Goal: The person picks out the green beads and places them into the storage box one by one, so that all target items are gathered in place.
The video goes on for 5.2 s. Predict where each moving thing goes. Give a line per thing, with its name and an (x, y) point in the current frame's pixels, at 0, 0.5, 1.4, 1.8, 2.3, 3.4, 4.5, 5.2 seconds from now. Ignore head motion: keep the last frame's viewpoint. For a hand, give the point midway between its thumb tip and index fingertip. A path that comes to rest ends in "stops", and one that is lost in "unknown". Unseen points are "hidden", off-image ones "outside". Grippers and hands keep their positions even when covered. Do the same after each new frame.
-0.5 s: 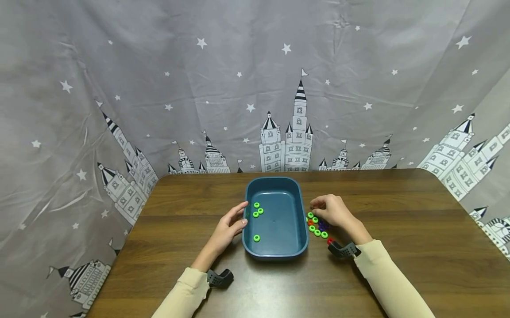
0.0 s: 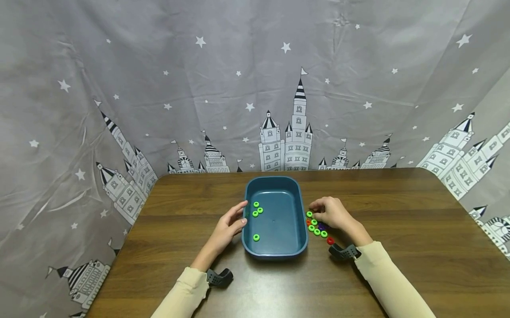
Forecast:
green ring bead: (309, 214) (309, 214) (312, 211) (312, 203) (300, 195) (262, 217) (262, 229) (261, 231)
right hand: (302, 211) (298, 214) (301, 211) (304, 204) (290, 197) (252, 217) (250, 229) (251, 230)

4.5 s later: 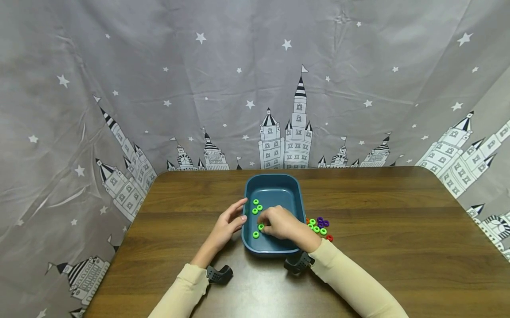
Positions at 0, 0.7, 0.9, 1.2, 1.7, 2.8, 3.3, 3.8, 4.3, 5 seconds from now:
right hand: (250, 227) (251, 228) (251, 228) (250, 227) (251, 223) (296, 200) (295, 208) (294, 213) stops

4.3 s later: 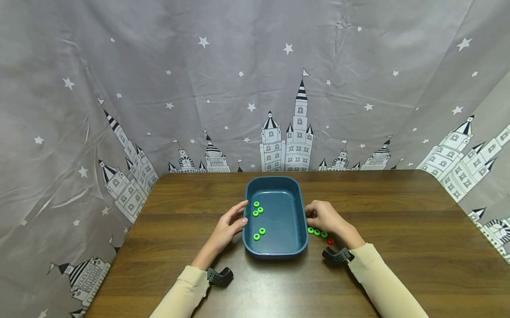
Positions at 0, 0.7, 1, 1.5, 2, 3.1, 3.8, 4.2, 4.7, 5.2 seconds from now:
green ring bead: hidden hidden (307, 216) (312, 203) (297, 201) (269, 212) (265, 221) (265, 228) stops
right hand: (294, 219) (295, 216) (296, 216) (302, 203) (287, 201) (259, 212) (254, 222) (257, 226) (257, 228) (264, 212)

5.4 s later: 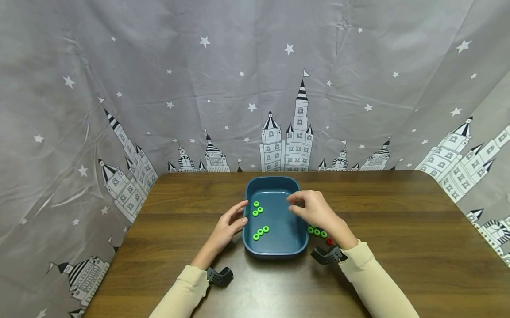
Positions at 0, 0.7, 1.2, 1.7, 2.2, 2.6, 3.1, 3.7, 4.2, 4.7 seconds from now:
green ring bead: (324, 234) (324, 234) (324, 234) (323, 234) (323, 234) (323, 234) (318, 216) (278, 208) (266, 215) (268, 221)
right hand: (278, 205) (310, 224) (313, 235) (313, 235) (312, 235) (312, 235) (307, 218) (269, 209) (255, 215) (257, 221)

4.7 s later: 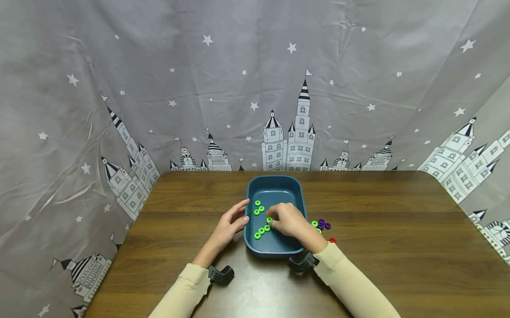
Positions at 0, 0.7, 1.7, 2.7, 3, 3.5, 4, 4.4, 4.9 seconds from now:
green ring bead: (269, 220) (270, 226) (266, 231) stops
green ring bead: (319, 231) (319, 231) (319, 231) (319, 231) (319, 231) (319, 231) (317, 232) (318, 232) (320, 219)
right hand: (258, 220) (260, 226) (259, 229) (283, 206) (304, 215) (310, 232) (307, 233) (307, 233) (310, 219)

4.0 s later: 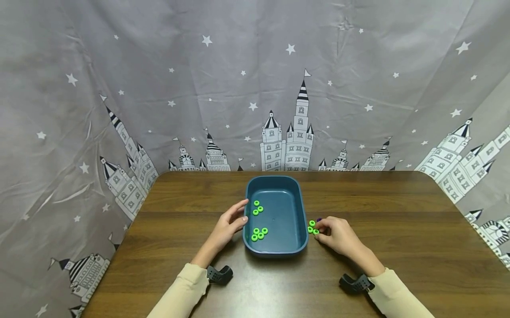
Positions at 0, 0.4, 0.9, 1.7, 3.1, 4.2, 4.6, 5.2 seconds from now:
green ring bead: (316, 231) (316, 232) (318, 219) (284, 208) (268, 224) stops
right hand: (305, 233) (305, 232) (308, 219) (273, 210) (257, 225) (257, 227) (258, 216) (281, 201)

